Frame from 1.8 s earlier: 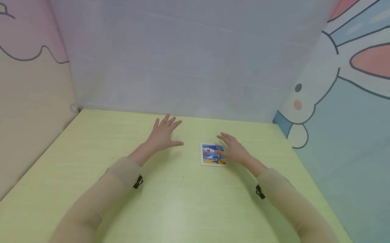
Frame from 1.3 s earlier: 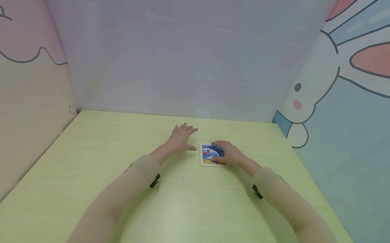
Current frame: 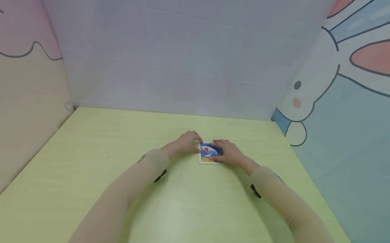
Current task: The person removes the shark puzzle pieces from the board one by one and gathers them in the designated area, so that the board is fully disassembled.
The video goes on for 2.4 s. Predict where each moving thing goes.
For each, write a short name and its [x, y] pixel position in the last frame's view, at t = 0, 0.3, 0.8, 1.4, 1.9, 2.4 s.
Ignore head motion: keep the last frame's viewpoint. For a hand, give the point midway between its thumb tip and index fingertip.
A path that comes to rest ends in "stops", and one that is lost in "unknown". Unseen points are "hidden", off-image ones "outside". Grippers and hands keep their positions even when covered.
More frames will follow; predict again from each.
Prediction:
blue and white corner puzzle piece: [204, 146] [204, 146] [204, 146] [204, 144] [204, 142] [190, 138]
left hand: [201, 147] [201, 147] [201, 147] [201, 144] [200, 140] [186, 136]

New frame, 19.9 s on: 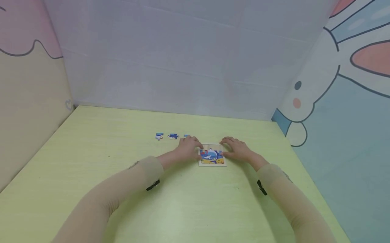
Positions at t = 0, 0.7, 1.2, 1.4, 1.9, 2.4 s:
right hand: [219, 148] [212, 152] stops

